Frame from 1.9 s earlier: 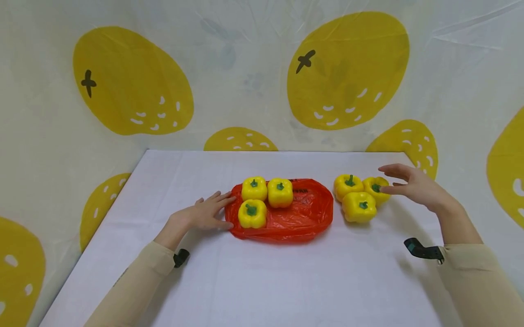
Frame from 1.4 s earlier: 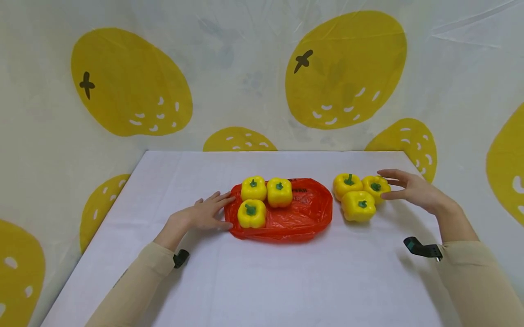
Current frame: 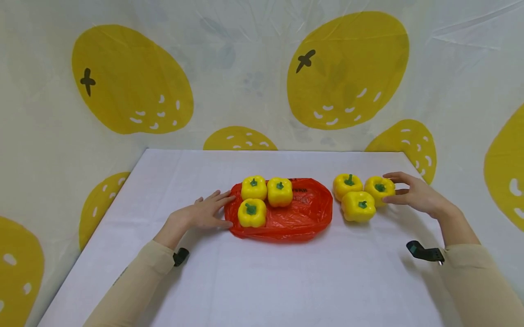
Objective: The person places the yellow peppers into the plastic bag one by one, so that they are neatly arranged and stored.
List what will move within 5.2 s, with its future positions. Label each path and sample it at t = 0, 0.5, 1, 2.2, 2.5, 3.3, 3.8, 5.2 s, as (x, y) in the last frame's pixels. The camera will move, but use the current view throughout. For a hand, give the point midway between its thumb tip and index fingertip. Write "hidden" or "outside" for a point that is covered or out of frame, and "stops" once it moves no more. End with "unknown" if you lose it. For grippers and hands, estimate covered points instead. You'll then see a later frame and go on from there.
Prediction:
yellow bell pepper: (380, 190) (386, 184) (388, 175) (354, 169) (343, 175) (322, 194) (309, 204) (284, 213)
right hand: (389, 188) (398, 182) (399, 172) (364, 168) (353, 173) (331, 193) (318, 203) (293, 212)

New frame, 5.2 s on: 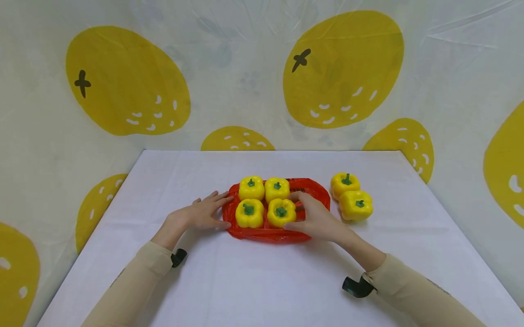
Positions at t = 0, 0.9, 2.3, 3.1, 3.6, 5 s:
yellow bell pepper: (355, 206) (355, 206) (355, 206) (361, 206) (381, 204) (369, 210)
right hand: (291, 212) (288, 213) (339, 201) (375, 193) (388, 195) (384, 206)

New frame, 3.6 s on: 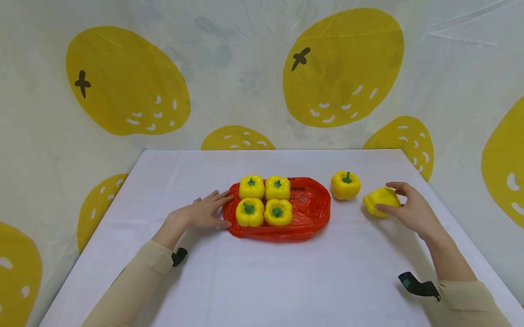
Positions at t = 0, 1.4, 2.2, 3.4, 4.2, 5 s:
yellow bell pepper: (381, 203) (368, 208) (364, 199) (329, 189) (309, 189) (303, 190)
right hand: (388, 194) (384, 205) (375, 193) (334, 184) (311, 187) (310, 188)

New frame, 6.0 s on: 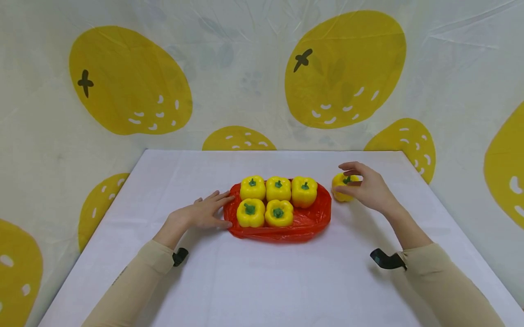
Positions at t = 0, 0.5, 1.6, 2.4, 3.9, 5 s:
yellow bell pepper: (346, 187) (346, 187) (346, 187) (350, 187) (336, 193) (313, 210)
right hand: (344, 179) (359, 176) (353, 184) (357, 183) (344, 191) (320, 210)

